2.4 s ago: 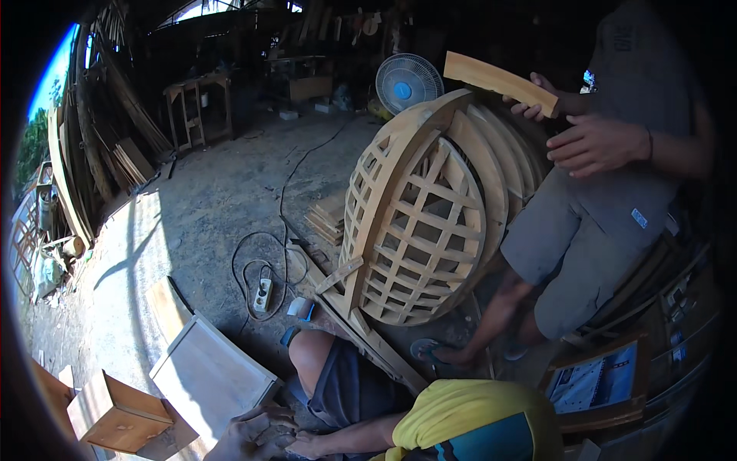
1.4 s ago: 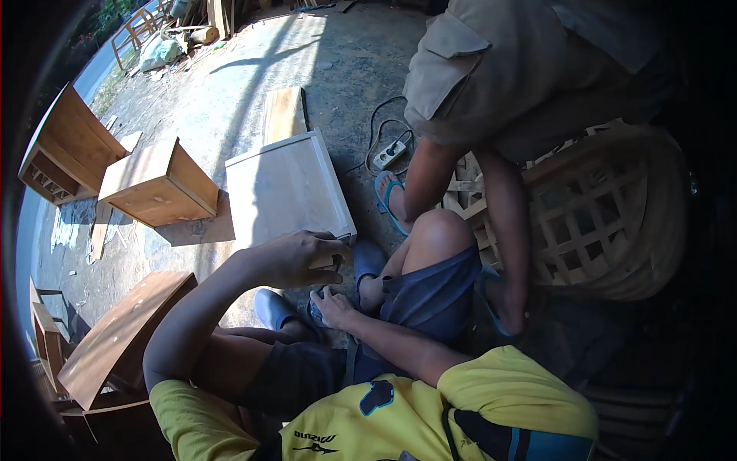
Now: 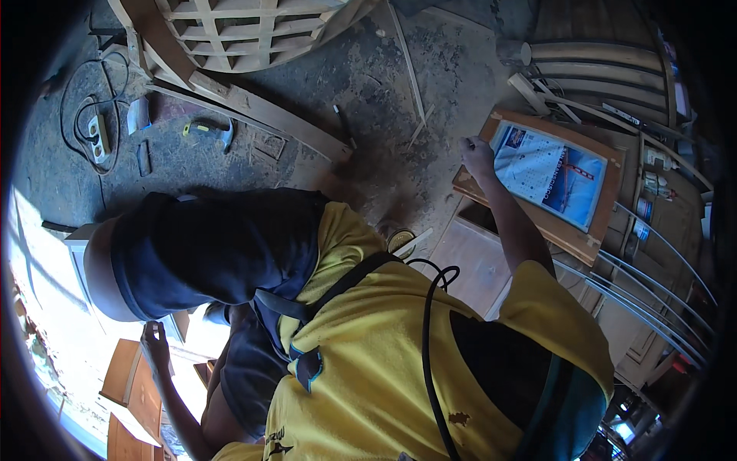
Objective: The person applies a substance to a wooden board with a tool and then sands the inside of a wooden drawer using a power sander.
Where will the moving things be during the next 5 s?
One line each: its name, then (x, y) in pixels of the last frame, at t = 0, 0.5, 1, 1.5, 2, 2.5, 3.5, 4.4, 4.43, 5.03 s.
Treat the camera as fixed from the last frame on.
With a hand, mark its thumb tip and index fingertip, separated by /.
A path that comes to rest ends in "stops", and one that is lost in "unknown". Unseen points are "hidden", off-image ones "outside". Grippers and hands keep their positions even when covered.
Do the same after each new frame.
small tin can of wood filler: (401, 243) (401, 243) (373, 206) (310, 126) (148, 186) (143, 195) (146, 173) (165, 164) (164, 161) (164, 168)
round gold tin lid: (402, 243) (402, 243) (380, 205) (327, 120) (144, 181) (141, 194) (145, 171) (167, 160) stops
flat wooden applicator stick: (412, 242) (412, 242) (377, 205) (279, 109) (124, 201) (122, 179) (169, 155) (181, 148) (179, 146) (166, 169)
left hand: (159, 321)/(157, 323) (150, 322)/(145, 322) (148, 319)/(146, 322) (147, 316)/(144, 319) (143, 331)/(136, 330) (174, 207)/(137, 195) (161, 165)/(130, 172) (182, 171)/(146, 158) (182, 169)/(145, 157) (185, 168)/(152, 155)
right hand: (463, 139)/(465, 143) (420, 218)/(446, 221) (411, 215)/(435, 193) (346, 132)/(332, 73) (168, 171)/(126, 166) (148, 145)/(146, 140) (187, 145)/(189, 144) (213, 136)/(217, 131) (212, 135)/(216, 132) (173, 141)/(187, 156)

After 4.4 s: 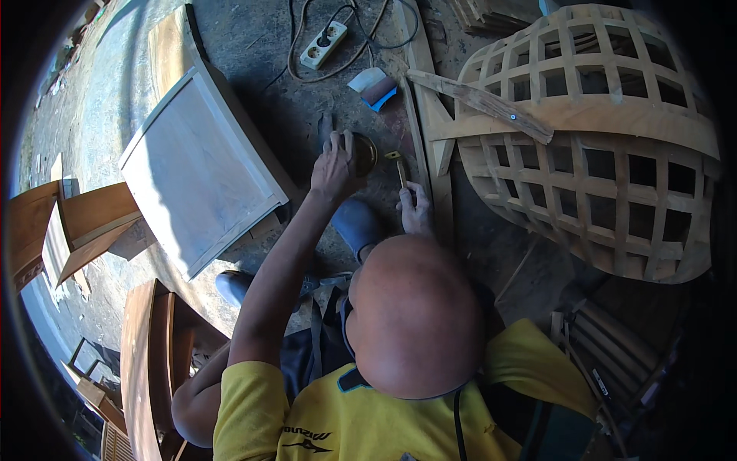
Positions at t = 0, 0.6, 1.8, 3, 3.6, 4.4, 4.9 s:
round gold tin lid: (360, 153) (352, 154) (322, 131) (272, 142) (277, 149) (283, 157) (276, 154)
flat wooden applicator stick: (403, 183) (372, 180) (390, 184) (388, 159) (392, 155) (388, 162) (377, 164)
left hand: (358, 176)/(348, 127) (362, 180)/(349, 132) (316, 127)/(327, 116) (263, 155)/(265, 128) unknown
right hand: (402, 186)/(401, 183) (379, 152)/(369, 172) (394, 171)/(387, 176) (366, 161)/(366, 156) (371, 154)/(368, 150) (383, 160)/(381, 156) (374, 165)/(371, 160)

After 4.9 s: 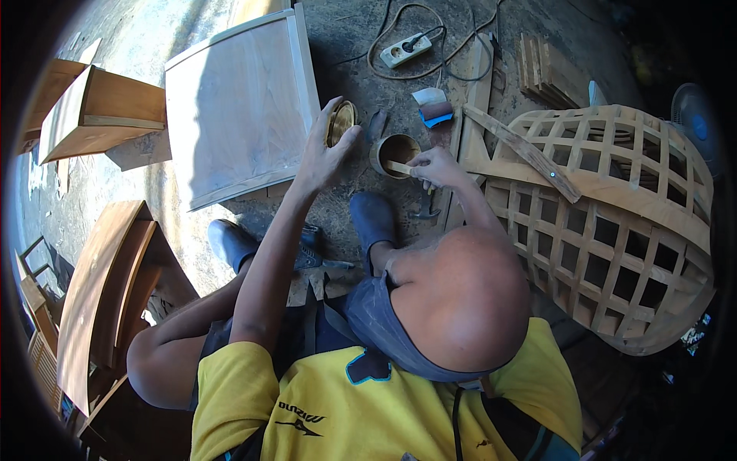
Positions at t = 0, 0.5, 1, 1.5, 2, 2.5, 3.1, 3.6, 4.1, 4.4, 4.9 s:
round gold tin lid: (341, 123) (346, 128) (346, 128) (414, 155) (395, 159) stops
flat wooden applicator stick: (416, 173) (432, 169) (419, 174) (460, 159) (391, 86) (255, 72) (211, 66) (204, 64) (208, 57) (206, 65) (203, 66)
left hand: (354, 129)/(339, 99) (361, 134)/(343, 106) (363, 133)/(345, 106) (418, 174)/(409, 131) (358, 152)/(362, 122) (225, 200)/(199, 190) (235, 210)/(213, 205) unknown
right hand: (412, 173)/(409, 168) (408, 159)/(407, 161) (418, 173)/(413, 169) (452, 141)/(443, 133) (376, 68)/(366, 60) (243, 73)/(243, 68) (204, 68)/(205, 63) (194, 71)/(203, 66) (195, 68)/(202, 65) (193, 77)/(202, 72) (193, 74)/(200, 71)

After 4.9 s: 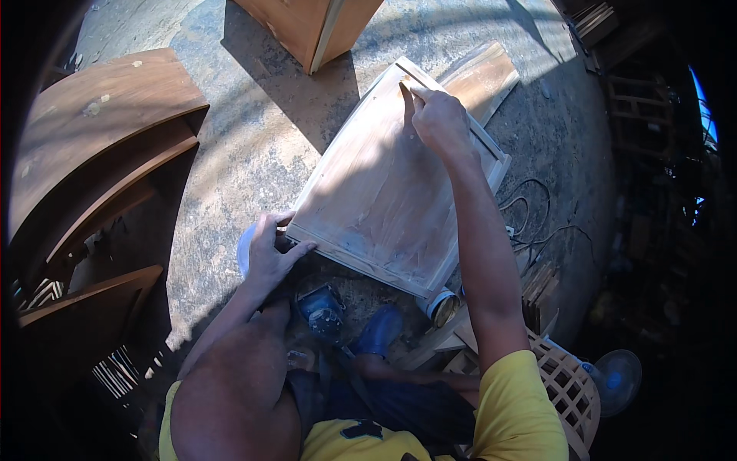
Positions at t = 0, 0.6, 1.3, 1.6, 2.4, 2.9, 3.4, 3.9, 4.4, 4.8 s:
flat wooden applicator stick: (426, 105) (430, 93) (414, 118) (406, 134) (419, 154) (419, 153) (403, 178) (401, 179) (394, 182) (403, 183)
right hand: (416, 99)/(413, 98) (420, 90)/(418, 88) (407, 115)/(403, 109) (401, 127)/(398, 114) (395, 129)/(394, 116) (399, 123)/(400, 111) (384, 146)/(384, 135) (383, 140)/(383, 129) (376, 150)/(377, 141) (385, 149)/(385, 140)

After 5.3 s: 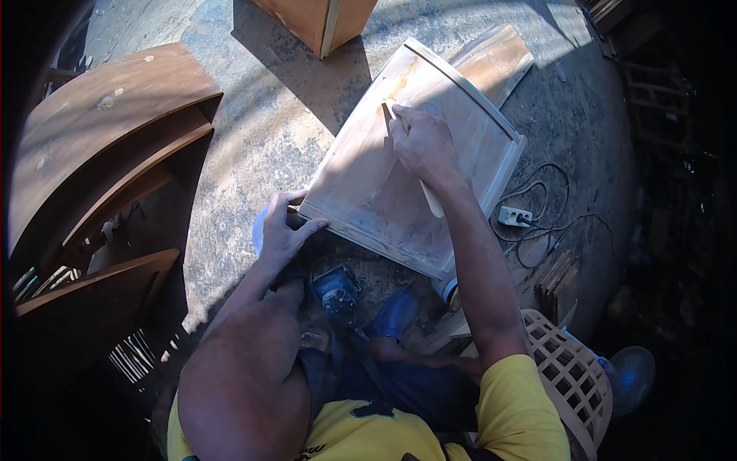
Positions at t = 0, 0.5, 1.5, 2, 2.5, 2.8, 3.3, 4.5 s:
flat wooden applicator stick: (416, 159) (396, 198) (449, 85) (433, 92) (436, 97) (432, 106) (423, 117) (401, 145)
right hand: (394, 122)/(394, 112) (370, 157)/(368, 144) (433, 77)/(427, 67) (426, 90)/(420, 80) (425, 93)/(420, 82) (422, 103)/(417, 92) (411, 112)/(407, 101) (391, 138)/(386, 126)

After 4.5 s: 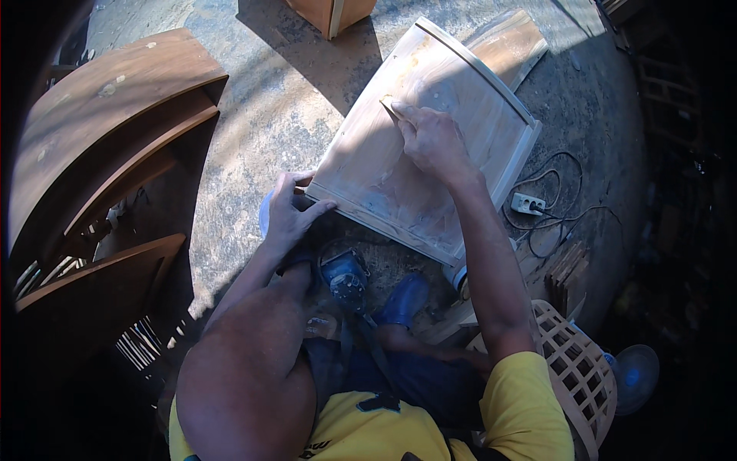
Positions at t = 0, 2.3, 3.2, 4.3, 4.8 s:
small tin can of wood filler: (457, 277) (464, 278) (414, 369) hidden hidden
round gold tin lid: (465, 285) (465, 273) (416, 372) hidden hidden
flat wooden applicator stick: (415, 127) (467, 259) (429, 376) hidden hidden
left hand: (335, 205)/(314, 176) (271, 179)/(269, 166) (272, 146)/(269, 131) (305, 189)/(300, 141) (324, 183)/(323, 153)
right hand: (403, 120)/(398, 108) (445, 269)/(478, 252) (411, 370)/(433, 378) (565, 365)/(566, 350) (429, 243)/(443, 233)

